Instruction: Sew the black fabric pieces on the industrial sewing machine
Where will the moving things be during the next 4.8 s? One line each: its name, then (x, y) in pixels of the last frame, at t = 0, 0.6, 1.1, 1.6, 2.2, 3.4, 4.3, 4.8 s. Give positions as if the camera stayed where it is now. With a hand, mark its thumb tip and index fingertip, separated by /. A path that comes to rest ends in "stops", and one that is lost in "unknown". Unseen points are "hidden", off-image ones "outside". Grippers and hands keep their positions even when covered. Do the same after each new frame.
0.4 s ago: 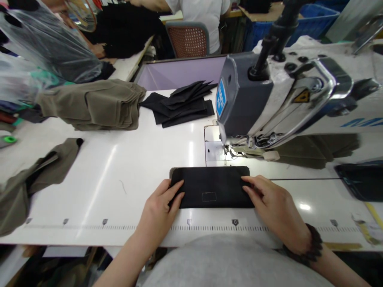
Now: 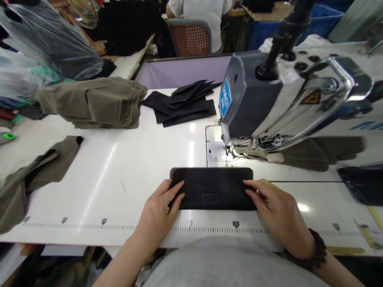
black fabric piece with olive reverse: (212, 187) (211, 187) (212, 187) (211, 188) (215, 190) (208, 186) (214, 143) (212, 137)
left hand: (180, 192)/(184, 181) (180, 192)/(184, 181) (179, 191)/(184, 181) (178, 191)/(182, 180) (179, 192)/(181, 179) (202, 199)/(186, 168) (228, 178)/(224, 158) (226, 169)/(224, 151)
right hand: (250, 190)/(245, 185) (250, 190)/(244, 185) (249, 189)/(244, 183) (248, 191)/(244, 183) (248, 195)/(247, 183) (220, 199)/(212, 180) (236, 180)/(230, 170) (237, 175)/(231, 165)

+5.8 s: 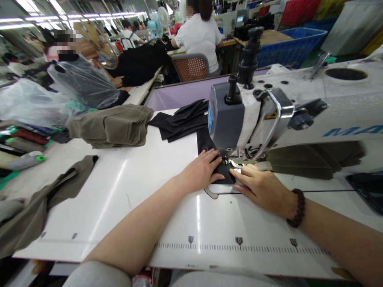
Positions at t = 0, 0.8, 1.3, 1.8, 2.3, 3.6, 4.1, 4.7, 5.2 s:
black fabric piece with olive reverse: (209, 147) (209, 146) (207, 141) (206, 141) (206, 140) (191, 185) (190, 183) (190, 183) (194, 182)
left hand: (225, 178)/(222, 160) (224, 176)/(225, 175) (223, 169)/(225, 167) (223, 168)/(224, 167) (223, 168)/(224, 167) (233, 196)/(230, 181) (231, 195)/(231, 181) (231, 195)/(231, 181) (230, 198)/(231, 190)

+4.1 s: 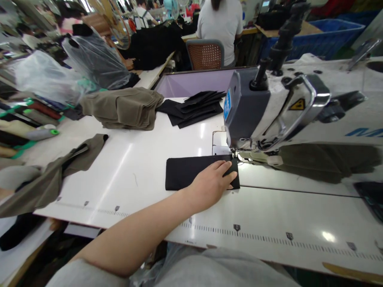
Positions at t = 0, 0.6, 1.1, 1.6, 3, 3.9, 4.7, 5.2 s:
black fabric piece with olive reverse: (195, 171) (195, 171) (199, 169) (201, 163) (201, 146) (219, 166) (218, 143) (219, 142)
left hand: (234, 186)/(235, 174) (233, 186)/(235, 174) (233, 189)/(234, 182) (228, 184)/(234, 178) (225, 160)/(230, 156) (219, 192)/(220, 176) (231, 173)/(230, 158) (230, 172)/(229, 158)

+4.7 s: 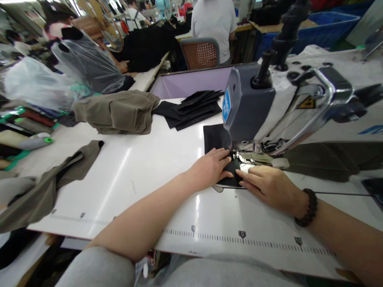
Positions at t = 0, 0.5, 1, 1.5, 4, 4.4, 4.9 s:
black fabric piece with olive reverse: (218, 144) (219, 143) (220, 150) (218, 142) (196, 173) (196, 171) (202, 164)
left hand: (233, 175)/(231, 160) (232, 175)/(230, 159) (231, 179)/(233, 176) (231, 173)/(232, 170) (239, 191)/(235, 170) (238, 190)/(234, 178) (231, 184)/(235, 178)
right hand: (242, 182)/(238, 175) (242, 181)/(237, 174) (244, 188)/(240, 184) (242, 182)/(238, 174) (275, 197)/(262, 184) (245, 200)/(242, 193) (243, 190)/(240, 183)

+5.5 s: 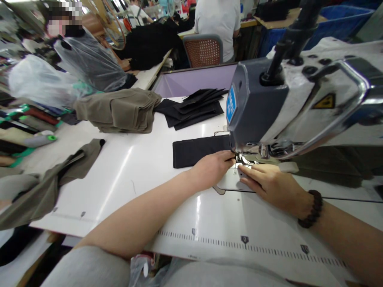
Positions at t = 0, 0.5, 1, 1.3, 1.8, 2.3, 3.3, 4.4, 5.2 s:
black fabric piece with olive reverse: (202, 149) (203, 147) (201, 131) (196, 126) stops
black fabric piece with olive reverse: (338, 167) (338, 167) (338, 167) (338, 167) (338, 167) (307, 184) (230, 225) (227, 199) (226, 197)
left hand: (231, 167)/(236, 165) (232, 163)/(235, 161) (214, 147)/(215, 146) (215, 165)/(221, 158) (216, 192)/(228, 189) (216, 193)/(227, 189) (187, 221)/(191, 225) (190, 199)/(198, 189) (193, 194)/(199, 188)
right hand: (244, 179)/(239, 169) (244, 179)/(239, 168) (246, 179)/(238, 169) (260, 178)/(253, 174) (298, 164)/(295, 164) unknown

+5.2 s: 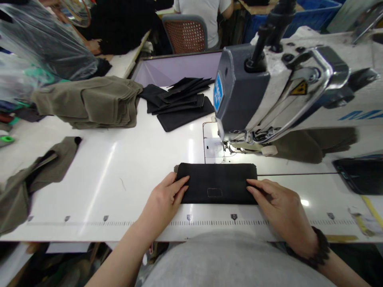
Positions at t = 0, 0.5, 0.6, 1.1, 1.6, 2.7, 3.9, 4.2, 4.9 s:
black fabric piece with olive reverse: (217, 183) (213, 185) (214, 186) (214, 189) (215, 187) (220, 187) (209, 134) (210, 133) (211, 140)
left hand: (185, 184)/(190, 178) (182, 188)/(186, 180) (182, 189)/(185, 180) (184, 186)/(183, 182) (213, 185)/(208, 173) (188, 168)/(197, 161) (224, 163)/(223, 147) (223, 162)/(223, 147) (223, 169)/(223, 165)
right hand: (252, 188)/(247, 183) (251, 192)/(249, 185) (252, 193)/(250, 184) (250, 191)/(251, 185) (234, 184)/(222, 179) (242, 194)/(234, 182) (234, 171)/(230, 162) (233, 171)/(229, 162) (234, 178)/(230, 170)

